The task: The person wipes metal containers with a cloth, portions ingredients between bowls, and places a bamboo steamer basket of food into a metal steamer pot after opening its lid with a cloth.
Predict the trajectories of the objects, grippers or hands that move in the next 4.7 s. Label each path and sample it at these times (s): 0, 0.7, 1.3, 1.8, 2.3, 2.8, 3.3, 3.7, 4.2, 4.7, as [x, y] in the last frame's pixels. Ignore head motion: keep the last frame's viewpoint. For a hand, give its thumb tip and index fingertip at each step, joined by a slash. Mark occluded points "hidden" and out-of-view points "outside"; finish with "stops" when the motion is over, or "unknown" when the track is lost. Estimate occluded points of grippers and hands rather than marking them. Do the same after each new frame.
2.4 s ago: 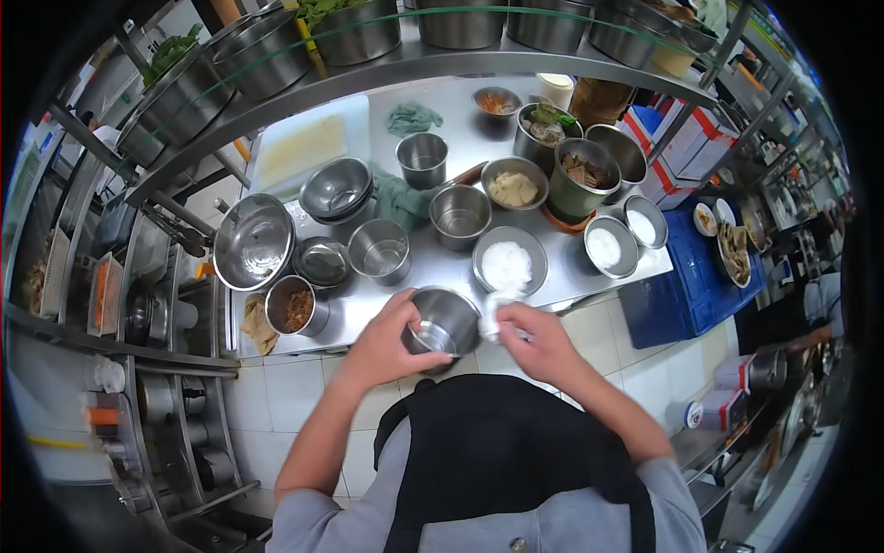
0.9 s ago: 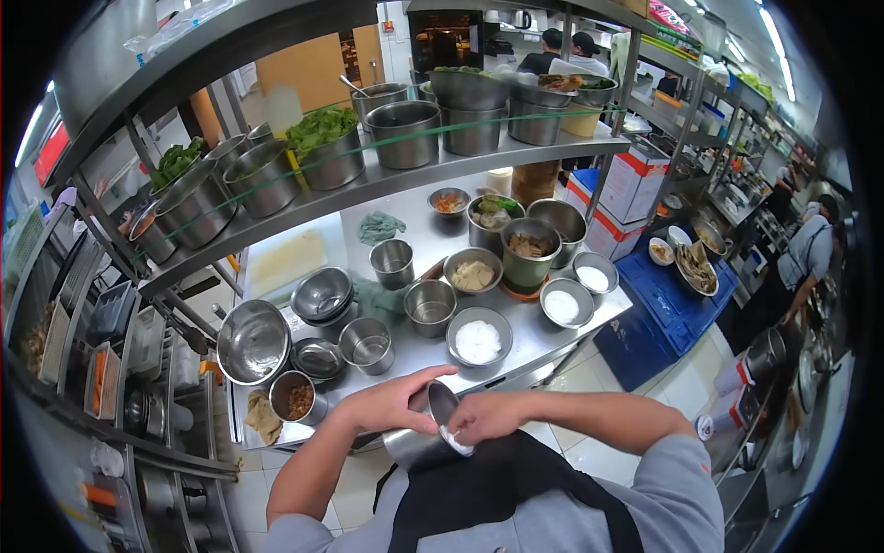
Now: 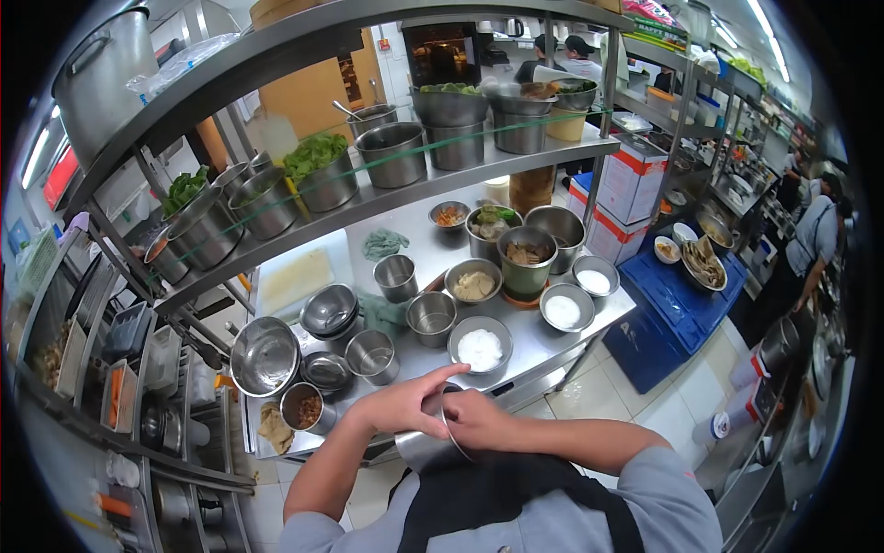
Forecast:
tall steel container: [430, 434] [392, 412] [379, 300] stops
round steel container: [372, 355] [372, 355] [372, 355] [374, 361] [408, 439] [415, 440] [431, 434] [432, 434] [450, 441] [432, 428]
white wiping cloth: hidden [495, 388] [515, 408] [493, 396] [480, 400] [465, 404] [449, 407] [457, 439] [444, 384] [447, 444]
left hand: [448, 441]/[463, 361] [373, 406]/[370, 386] [384, 305]/[367, 306] [387, 382]/[365, 376] [419, 433]/[448, 397] [424, 434]/[445, 407] [427, 424]/[449, 406] [437, 437]/[447, 409] [445, 443]/[452, 412] [436, 436]/[450, 400]
right hand: [437, 418]/[445, 421] [498, 392]/[492, 391] [513, 413]/[508, 412] [494, 400]/[487, 399] [428, 440]/[427, 434] [435, 443]/[434, 438] [467, 418]/[470, 413] [467, 443]/[469, 445] [442, 399]/[441, 401] [440, 442]/[442, 451]

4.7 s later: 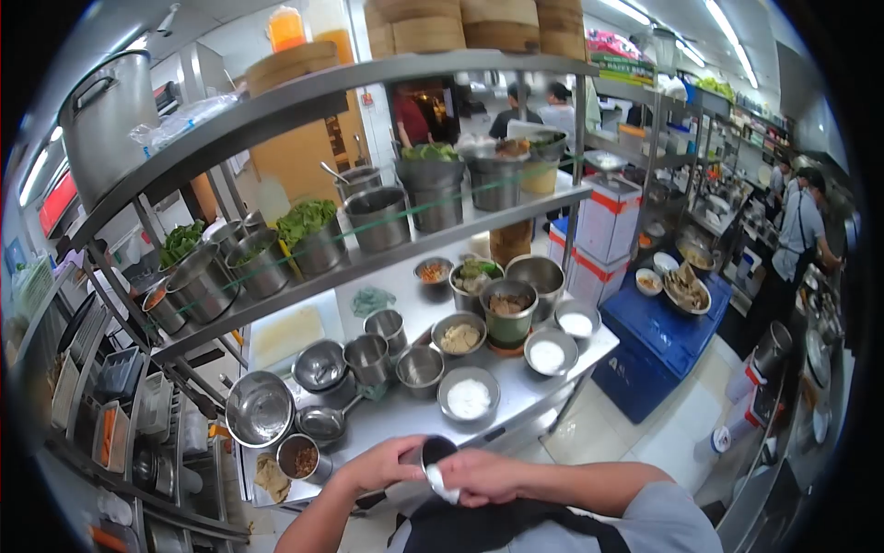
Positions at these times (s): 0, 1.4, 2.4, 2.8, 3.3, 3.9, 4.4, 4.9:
round steel container: [425, 470] [434, 471] [397, 428] [388, 399] stops
white wiping cloth: [441, 484] hidden [500, 454] [438, 459] [316, 477] [277, 478] [224, 458] [134, 449]
left hand: [430, 477]/[441, 444] [427, 476]/[446, 435] [396, 432]/[373, 421] [428, 472]/[411, 443] [315, 462]/[321, 470] [276, 460]/[273, 450] [208, 441]/[221, 448] [131, 448]/[121, 438]
right hand: [433, 482]/[436, 490] [419, 486]/[417, 482] [505, 446]/[494, 451] [441, 452]/[434, 461] [419, 454]/[415, 459] [395, 478]/[394, 483] [410, 484]/[412, 486] [526, 496]/[536, 500]

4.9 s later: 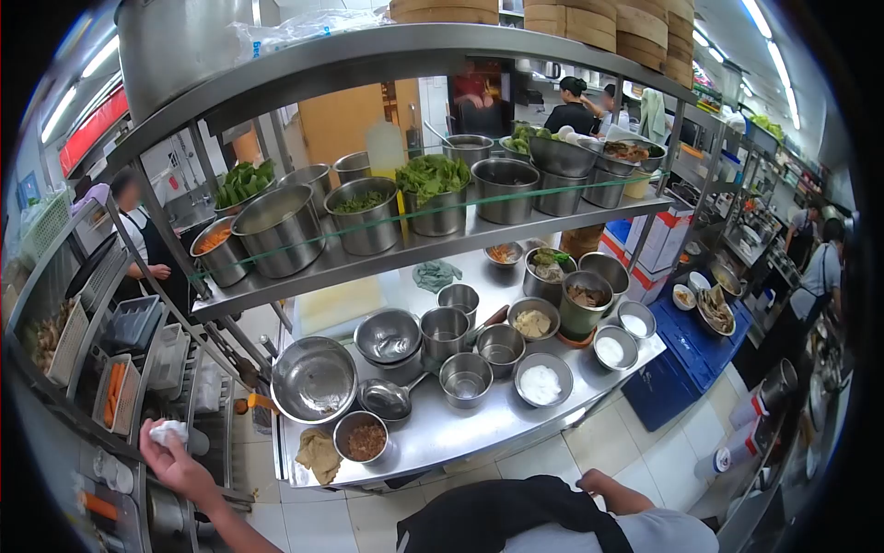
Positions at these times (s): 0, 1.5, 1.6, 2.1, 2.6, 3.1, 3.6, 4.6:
round steel container: [466, 380] [466, 380] [466, 380] [467, 373] [470, 395] [468, 401] stops
wide steel bowl for white powder: [543, 380] [543, 380] [543, 380] [547, 387] [506, 358] [473, 375] [467, 374] [488, 356]
left hand: [165, 433]/[150, 419] [453, 432]/[451, 418] [469, 424]/[467, 406] [487, 389]/[452, 351] [489, 412]/[450, 367] [486, 411]/[443, 371] [486, 412]/[434, 377] [484, 418]/[443, 385]
right hand: [571, 485]/[578, 490] [574, 410]/[571, 418] [573, 396]/[569, 403] [567, 393]/[568, 398] [531, 361]/[532, 367] [494, 377]/[503, 379] [490, 391]/[497, 388] [512, 367]/[521, 371]

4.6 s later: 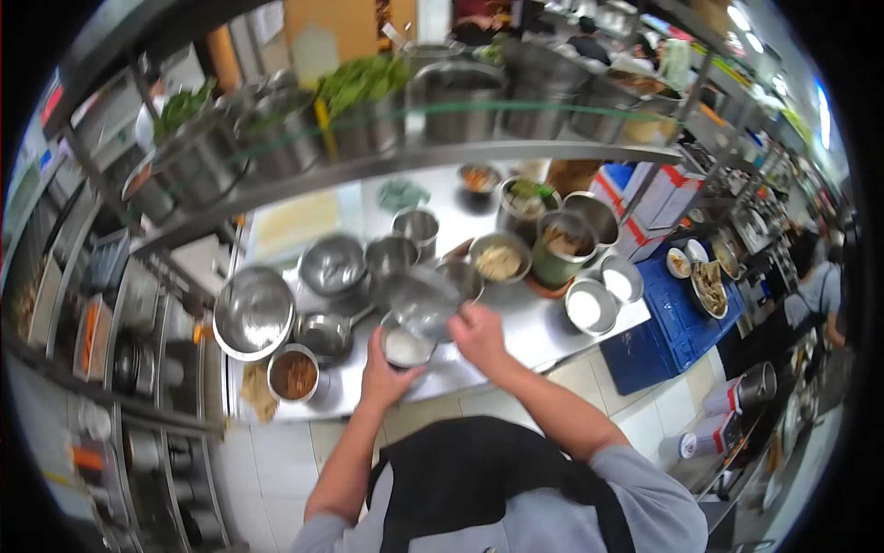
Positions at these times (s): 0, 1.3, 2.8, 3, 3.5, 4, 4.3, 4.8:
round steel container: [406, 343] [391, 325] stops
round steel container: [461, 281] [461, 281] [461, 281] [461, 281] [461, 281] [461, 281] [461, 281] [483, 323]
wide steel bowl for white powder: [421, 303] [510, 332] [662, 469] [705, 454] hidden hidden hidden hidden
steel bowl for white powder: [590, 307] [590, 307] [590, 307] [590, 307] [590, 307] [590, 307] [579, 321] [515, 289]
left hand: [422, 369]/[380, 327] [482, 369]/[470, 347] [582, 385]/[571, 384] [612, 396]/[607, 394] [630, 411]/[621, 405] [528, 398]/[519, 396] [470, 327]/[454, 310] [497, 345]/[463, 307]
right hand: [453, 318]/[464, 325] [542, 355]/[531, 365] [662, 478]/[660, 477] [695, 471]/[692, 470] [699, 435]/[694, 436] [605, 320]/[598, 324] [601, 328]/[593, 323] [538, 287]/[549, 294]

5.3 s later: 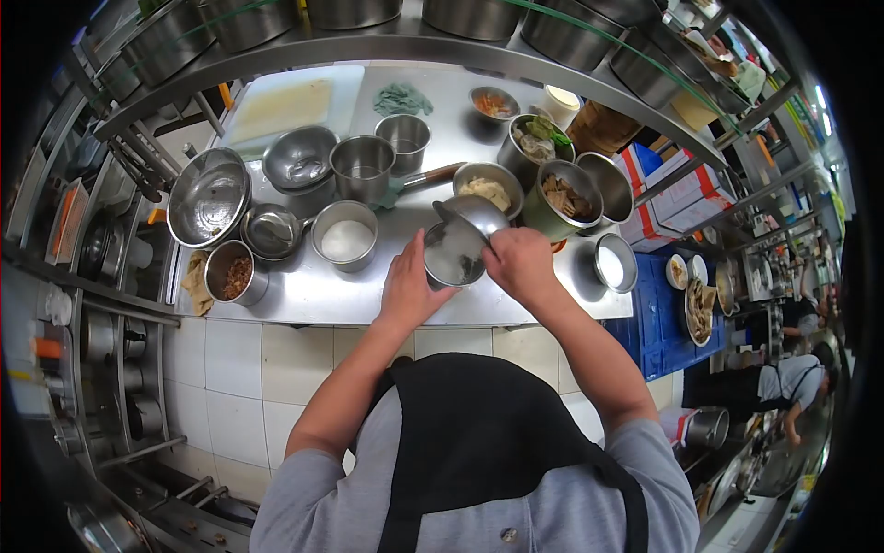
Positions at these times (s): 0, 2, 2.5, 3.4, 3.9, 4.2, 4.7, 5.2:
tall steel container: [362, 167] hidden [461, 238] [554, 284] [551, 282] [552, 287] stops
steel bowl for white powder: [616, 263] [616, 263] [616, 263] [616, 270] [602, 268] [585, 272] [578, 274] [578, 273]
left hand: [452, 289]/[418, 232] [359, 176]/[340, 161] [437, 279]/[422, 270] [549, 316]/[546, 247] stops
right hand: [488, 250]/[499, 253] [587, 426]/[582, 424] [615, 295]/[603, 296] [628, 291]/[621, 291] [616, 288]/[613, 301] [593, 295]/[599, 306] [578, 305]/[591, 312] [576, 306]/[588, 313]

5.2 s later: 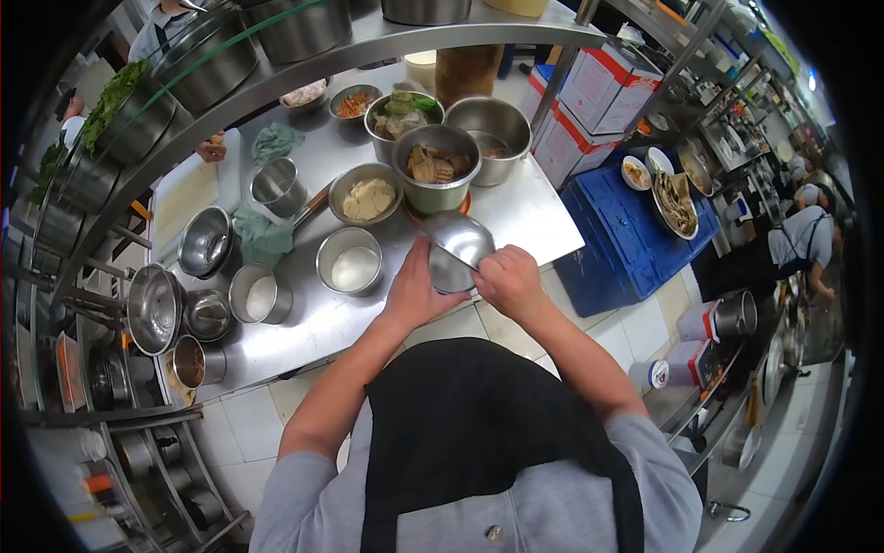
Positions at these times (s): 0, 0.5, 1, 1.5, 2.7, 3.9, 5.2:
tall steel container: [450, 270] [463, 263] [475, 268] [466, 260] [431, 258] hidden hidden
steel bowl for white powder: [459, 241] [539, 269] [674, 523] hidden hidden hidden hidden
steel bowl of pale yellow slices: [366, 195] [366, 195] hidden hidden [301, 177] [668, 454] [699, 532]
left hand: [465, 297]/[426, 233] [469, 293]/[448, 231] [475, 291]/[459, 230] [474, 276]/[456, 224] [275, 199]/[284, 203] [577, 290]/[573, 257] [685, 529]/[696, 523]
right hand: [476, 275]/[490, 277] [565, 293]/[558, 301] [668, 524]/[665, 524] [672, 510]/[672, 511] [447, 282]/[451, 291] [667, 477]/[666, 472] [699, 542]/[695, 546]

